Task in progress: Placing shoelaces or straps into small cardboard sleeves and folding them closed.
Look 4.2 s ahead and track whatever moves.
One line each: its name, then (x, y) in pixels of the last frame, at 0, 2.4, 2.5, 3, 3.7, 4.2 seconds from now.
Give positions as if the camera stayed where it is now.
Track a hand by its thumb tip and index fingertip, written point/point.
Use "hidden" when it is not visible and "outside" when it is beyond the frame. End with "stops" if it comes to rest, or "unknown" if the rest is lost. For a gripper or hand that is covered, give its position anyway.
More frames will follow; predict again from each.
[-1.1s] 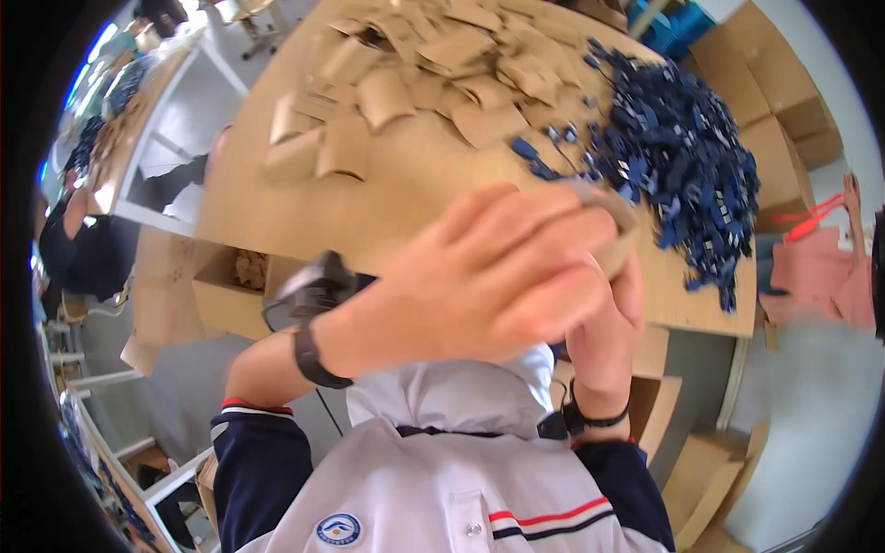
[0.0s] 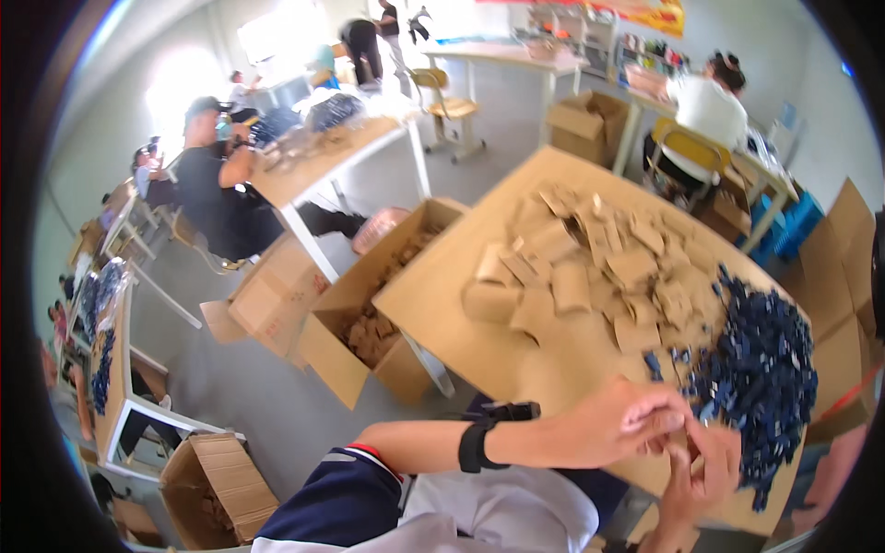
coiled navy earphone cord: hidden (651, 359) (651, 355) (711, 396) (673, 416) (668, 415)
left hand: (672, 425)/(686, 418) (549, 388)/(562, 374) (549, 388)/(561, 375) (656, 400)/(675, 371) (661, 409)/(667, 388) (638, 419)/(641, 402)
right hand: (677, 439)/(692, 424) (657, 367)/(669, 354) (655, 358)/(668, 348) (744, 363)/(753, 324) (661, 427)/(683, 395) (665, 422)/(676, 398)

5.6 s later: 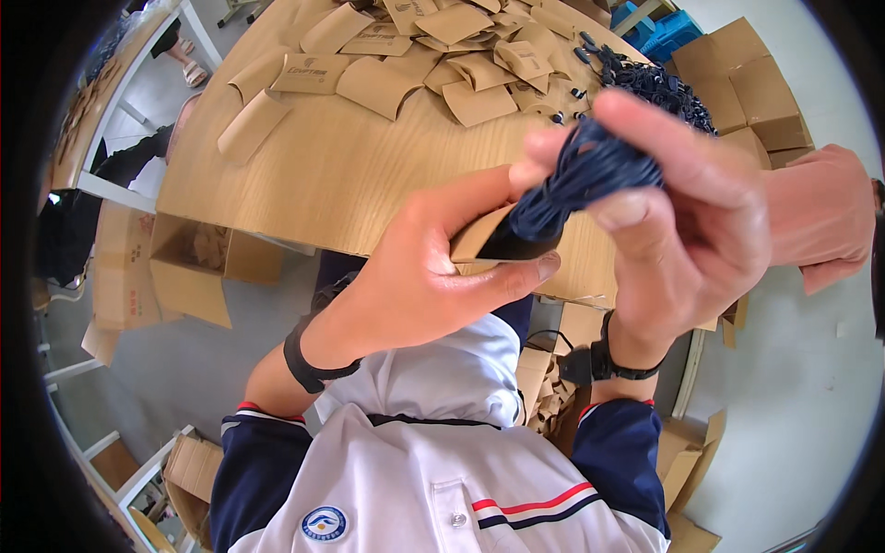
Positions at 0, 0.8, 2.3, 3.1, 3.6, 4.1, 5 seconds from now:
brown cardboard sleeve: (491, 242) (467, 240) (610, 199) (593, 254) (623, 244) (544, 271) (600, 184)
coiled navy earphone cord: (581, 177) (480, 222) hidden hidden hidden hidden hidden
left hand: (544, 272)/(548, 214) (506, 270)/(516, 244) (568, 272)/(638, 286) (591, 263)/(581, 226) (575, 277)/(604, 242) (487, 263)/(544, 233) (567, 211)/(577, 180)
right hand: (621, 213)/(617, 109) (511, 247)/(502, 216) (625, 305)/(655, 200) (532, 249)/(559, 204) (572, 268)/(572, 210) (572, 260)/(578, 219) (580, 237)/(616, 220)

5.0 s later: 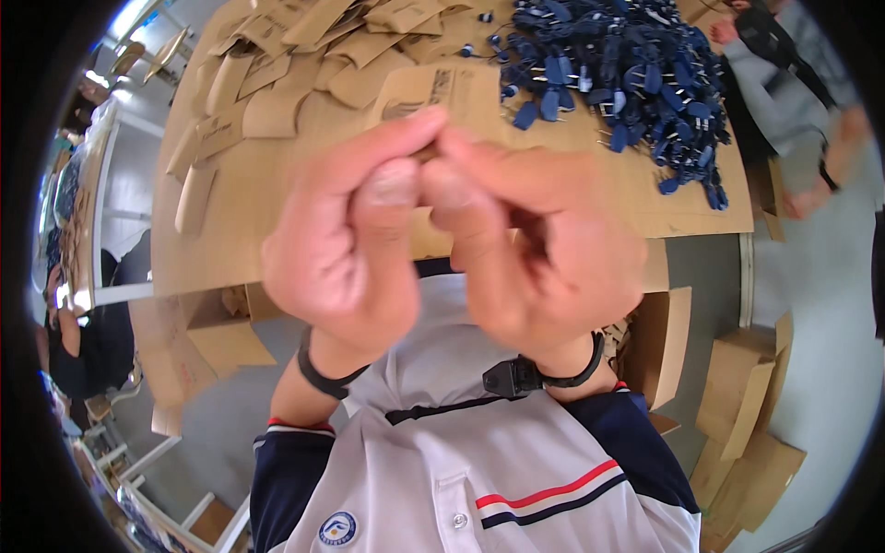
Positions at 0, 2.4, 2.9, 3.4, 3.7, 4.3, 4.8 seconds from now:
brown cardboard sleeve: (271, 115) (271, 115) (271, 115) (271, 115) (271, 115) (271, 115) (268, 137)
coiled navy earphone cord: hidden (558, 91) (582, 55) (508, 114) (535, 123) (461, 91) (436, 10)
left hand: (388, 168)/(411, 119) (172, 434)/(145, 367) (573, 104)/(568, 25) (439, 95)/(459, 63) (478, 187)/(461, 152) (228, 179)/(223, 145) (269, 171)/(259, 151)
right hand: (435, 187)/(467, 145) (583, 92)/(557, 74) outside (500, 134)/(495, 66) (545, 127)/(535, 65) (487, 90)/outside outside

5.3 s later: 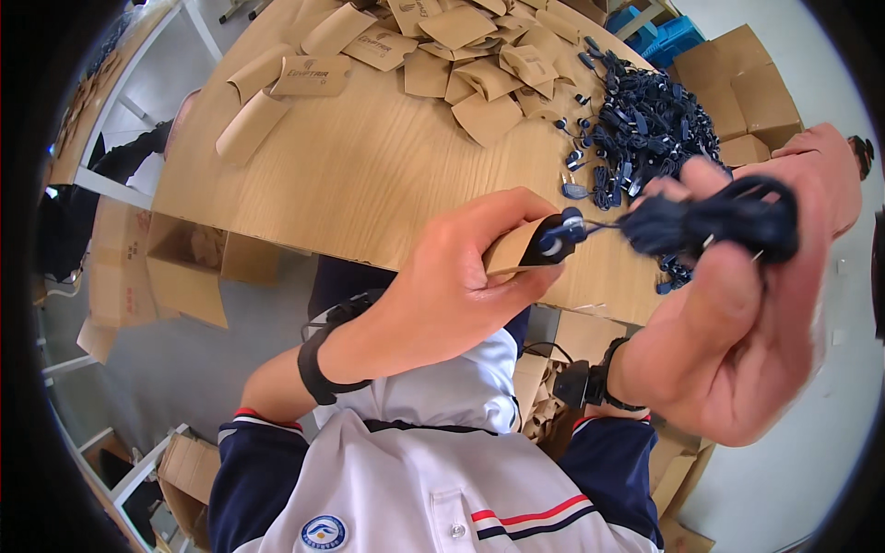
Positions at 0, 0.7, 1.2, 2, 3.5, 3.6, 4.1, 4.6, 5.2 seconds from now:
brown cardboard sleeve: (520, 249) (491, 268) (487, 265) (451, 214) (581, 313) (579, 311) (570, 352) (613, 259) (557, 300)
coiled navy earphone cord: (712, 224) (550, 235) (538, 247) hidden hidden hidden hidden hidden hidden
left hand: (542, 271)/(549, 235) (545, 310)/(547, 273) (538, 299)/(544, 268) (486, 242)/(505, 241) (548, 320)/(523, 273) (539, 343)/(513, 298) (567, 363)/(572, 252) (563, 281)/(577, 298) (528, 298)/(608, 262)
right hand: (755, 293)/(794, 129) (578, 248)/(576, 194) (551, 268)/(545, 223) (518, 301)/(545, 237) (532, 341)/(513, 314) (519, 338)/(504, 312) (511, 334)/(526, 292) (576, 277)/(576, 226) (593, 261)/(593, 230)

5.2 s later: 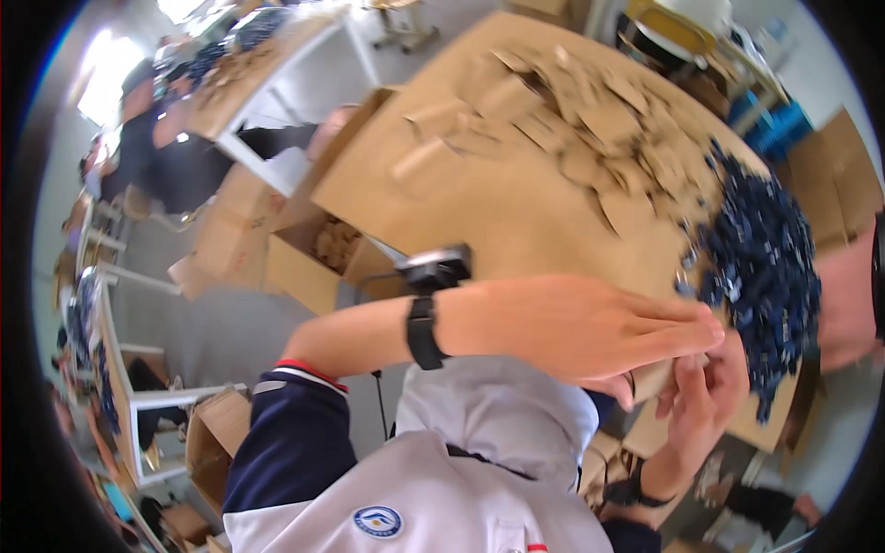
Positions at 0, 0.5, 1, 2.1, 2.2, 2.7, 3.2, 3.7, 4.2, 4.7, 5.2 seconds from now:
brown cardboard sleeve: (655, 376) (667, 358) (669, 391) (668, 441) (694, 434) hidden hidden hidden hidden hidden hidden
brown cardboard sleeve: (625, 212) (625, 212) (625, 212) (625, 212) (625, 212) (625, 212) (625, 212) (625, 212) (625, 212) (628, 218) (653, 308)
coiled navy earphone cord: hidden hidden hidden hidden hidden hidden (707, 280) (708, 358) (715, 353) (757, 325) (831, 330)
left hand: (634, 370)/(701, 350) (683, 303)/(698, 309) (664, 364)/(671, 365) (622, 456)/(684, 422) (624, 458)/(693, 423) (569, 319)/(594, 294) (569, 382)/(605, 327) (707, 359)/(717, 340) (673, 331)/(677, 309) (612, 192)/(647, 198) (652, 332)/(678, 310)
right hand: (690, 350)/(695, 324) (699, 349)/(717, 316) (670, 358)/(696, 319) (689, 461)/(673, 387) (703, 453)/(700, 386) (693, 464)/(723, 460) (712, 283)/(717, 258) (773, 367)/(767, 344) (721, 364)/(732, 342) (773, 331)/(790, 304) (850, 352)/(874, 297)

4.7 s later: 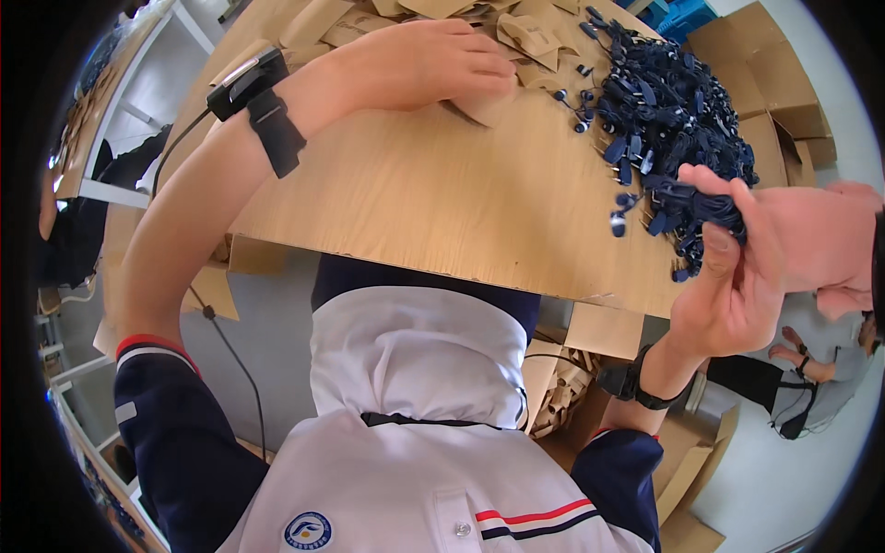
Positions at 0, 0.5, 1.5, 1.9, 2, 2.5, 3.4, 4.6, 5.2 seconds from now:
brown cardboard sleeve: (484, 102) (529, 204) (512, 272) (497, 254) (487, 249) (516, 270) (548, 188) (596, 301) (578, 375)
coiled navy earphone cord: (691, 207) (813, 218) (568, 254) (512, 236) (494, 228) hidden hidden hidden hidden
left hand: (456, 78)/(503, 73) (534, 238)/(566, 200) (575, 308)/(568, 268) (549, 296)/(543, 264) (543, 285)/(542, 261) (537, 301)/(526, 288) (539, 105)/(638, 169) (557, 339)/(520, 280) (589, 383)/(597, 247)

